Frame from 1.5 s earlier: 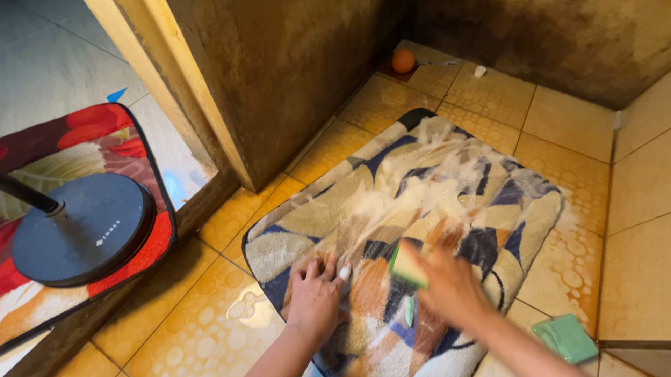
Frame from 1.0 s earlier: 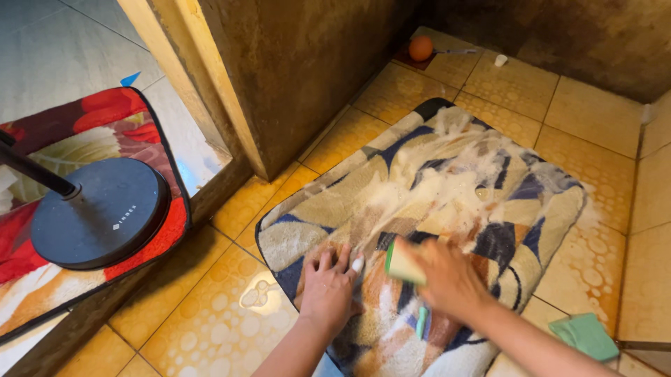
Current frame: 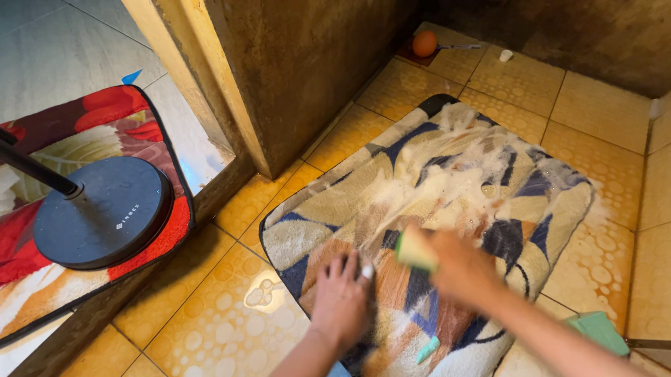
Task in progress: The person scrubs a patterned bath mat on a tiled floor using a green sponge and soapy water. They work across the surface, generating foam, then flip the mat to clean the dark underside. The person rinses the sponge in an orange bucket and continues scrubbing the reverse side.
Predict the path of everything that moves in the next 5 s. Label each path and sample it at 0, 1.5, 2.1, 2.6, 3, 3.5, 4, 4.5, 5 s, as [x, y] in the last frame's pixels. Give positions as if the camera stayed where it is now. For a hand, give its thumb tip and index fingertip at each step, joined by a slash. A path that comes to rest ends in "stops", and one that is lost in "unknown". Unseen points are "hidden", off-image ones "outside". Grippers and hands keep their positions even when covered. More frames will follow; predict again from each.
green and cream scrub brush: [418, 249] [362, 202] [342, 214] [321, 233] [320, 228] [334, 203] [379, 199] [371, 213] [357, 231]
left hand: [369, 307]/[370, 266] [296, 310]/[296, 258] [295, 310]/[301, 261] [292, 302]/[301, 262] [281, 275]/[301, 255] [271, 272]/[290, 251] [300, 289]/[290, 243] [312, 305]/[298, 246] [307, 299]/[299, 245]
right hand: [433, 275]/[421, 235] [371, 227]/[349, 184] [355, 245]/[338, 193] [338, 254]/[311, 215] [336, 250]/[308, 210] [346, 223]/[327, 181] [388, 227]/[365, 181] [375, 243]/[358, 196] [362, 255]/[347, 210]

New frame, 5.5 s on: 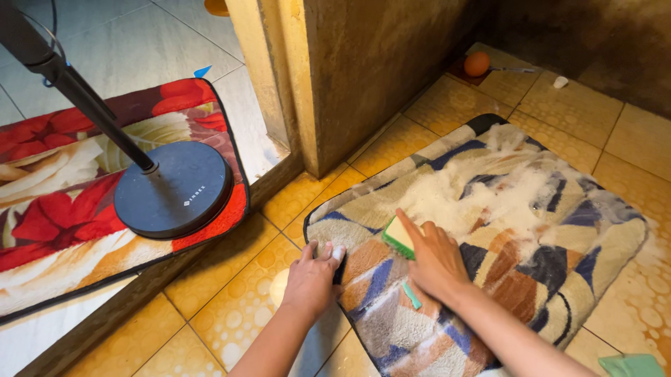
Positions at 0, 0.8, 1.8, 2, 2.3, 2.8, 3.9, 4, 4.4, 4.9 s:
green and cream scrub brush: [403, 237] [383, 291] [417, 317] [467, 235] [391, 275] [386, 279] [379, 247] [389, 203] [376, 247] [365, 244]
left hand: [337, 294]/[342, 249] [334, 289]/[341, 248] [369, 295]/[342, 252] [372, 297]/[356, 243] [375, 298]/[357, 245] [364, 294]/[351, 252] [343, 293]/[330, 235] [343, 294]/[323, 233] [343, 296]/[324, 237] [342, 299]/[322, 238]
right hand: [414, 268]/[393, 221] [405, 297]/[360, 278] [447, 320]/[417, 276] [473, 261]/[472, 226] [413, 277]/[403, 235] [405, 289]/[378, 240] [390, 268]/[363, 224] [393, 231]/[380, 190] [389, 266]/[360, 229] [381, 265]/[354, 223]

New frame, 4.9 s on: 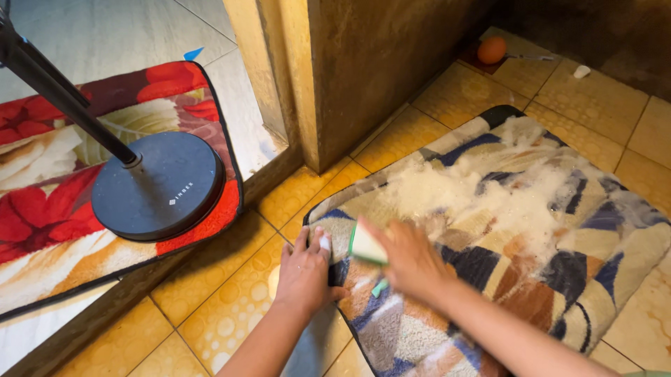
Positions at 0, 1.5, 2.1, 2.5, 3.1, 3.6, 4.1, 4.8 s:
green and cream scrub brush: [371, 243] [420, 215] [428, 226] [464, 248] [452, 220] [417, 213] [402, 176] [481, 185]
left hand: [345, 301]/[325, 235] [340, 298]/[330, 237] [334, 281]/[329, 237] [329, 277]/[329, 237] [339, 285]/[342, 244] [338, 287]/[341, 244] [339, 283]/[314, 222] [377, 280]/[373, 231]
right hand: [387, 266]/[359, 220] [420, 245]/[419, 197] [438, 264]/[418, 212] [475, 283]/[461, 247] [449, 251]/[447, 199] [423, 246]/[407, 195] [407, 200]/[404, 154] [475, 207]/[492, 174]

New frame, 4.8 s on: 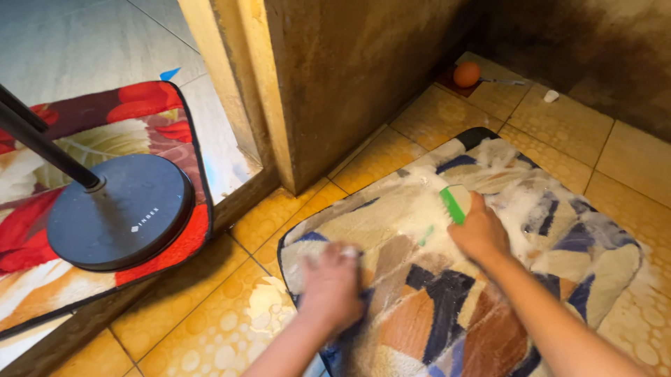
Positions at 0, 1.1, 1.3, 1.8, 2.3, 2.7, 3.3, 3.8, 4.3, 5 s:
green and cream scrub brush: [458, 203] [463, 242] [389, 205] [311, 250] [303, 253] [329, 216] [315, 263] [311, 255] [343, 213] [380, 229]
left hand: [352, 303]/[349, 252] [347, 261]/[346, 257] [324, 280]/[300, 237] [304, 305]/[288, 248] [305, 301]/[285, 245] [306, 302]/[285, 246] [308, 308]/[291, 249] [311, 301]/[289, 249] [314, 322]/[288, 253] [304, 308]/[289, 258]
right hand: [452, 225]/[468, 191] [462, 265]/[476, 224] [392, 233]/[397, 185] [334, 263]/[317, 213] [331, 265]/[311, 217] [339, 248]/[339, 195] [329, 286]/[309, 229] [326, 287]/[308, 231] [351, 246]/[344, 192] [386, 259]/[381, 211]

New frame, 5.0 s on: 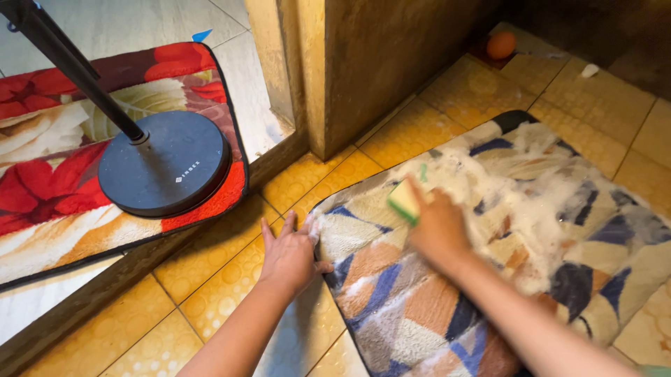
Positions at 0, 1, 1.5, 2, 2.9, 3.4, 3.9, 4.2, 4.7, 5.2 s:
green and cream scrub brush: [408, 200] [500, 157] [430, 164] [408, 172] [396, 218] [430, 225] [425, 229] [366, 321] [346, 329] [388, 272]
left hand: [329, 272]/[316, 224] [341, 251]/[352, 224] [337, 246]/[356, 220] [339, 245]/[355, 219] [341, 244]/[356, 213] [348, 247]/[354, 214] [357, 265]/[351, 219] [347, 257]/[353, 221] [339, 255]/[354, 223] [349, 259]/[354, 226]
right hand: [413, 229]/[410, 183] [482, 179]/[497, 138] [436, 189]/[426, 153] [420, 195]/[406, 149] [415, 241]/[388, 199] [432, 251]/[418, 206] [438, 259]/[418, 213] [393, 306]/[363, 279] [373, 315]/[344, 275] [408, 293]/[386, 240]

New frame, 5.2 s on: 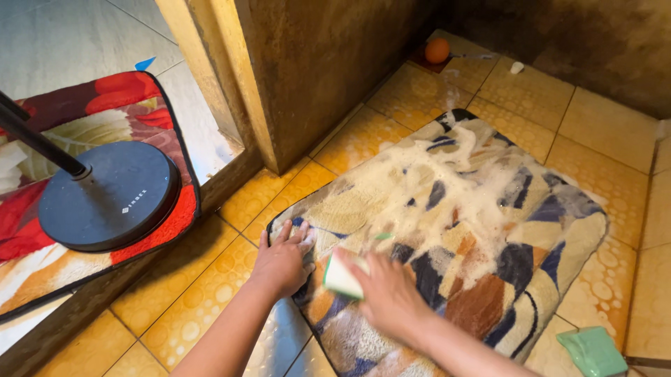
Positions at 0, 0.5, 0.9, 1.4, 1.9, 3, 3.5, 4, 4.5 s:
green and cream scrub brush: [346, 274] [363, 296] [441, 227] [500, 187] [426, 230] [469, 214] [473, 210] [432, 220] [412, 260]
left hand: [311, 268]/[314, 234] [327, 288]/[307, 248] [331, 275]/[309, 248] [338, 244]/[349, 210] [368, 266]/[365, 232] [363, 243]/[357, 232] [363, 253]/[361, 244] [373, 269]/[371, 251] [366, 269]/[366, 257]
right hand: [367, 292]/[341, 244] [390, 307]/[365, 264] [444, 263]/[437, 218] [484, 211]/[498, 166] [448, 232]/[413, 198] [476, 244]/[449, 197] [470, 236]/[462, 189] [432, 249]/[435, 206] [426, 272]/[406, 233]

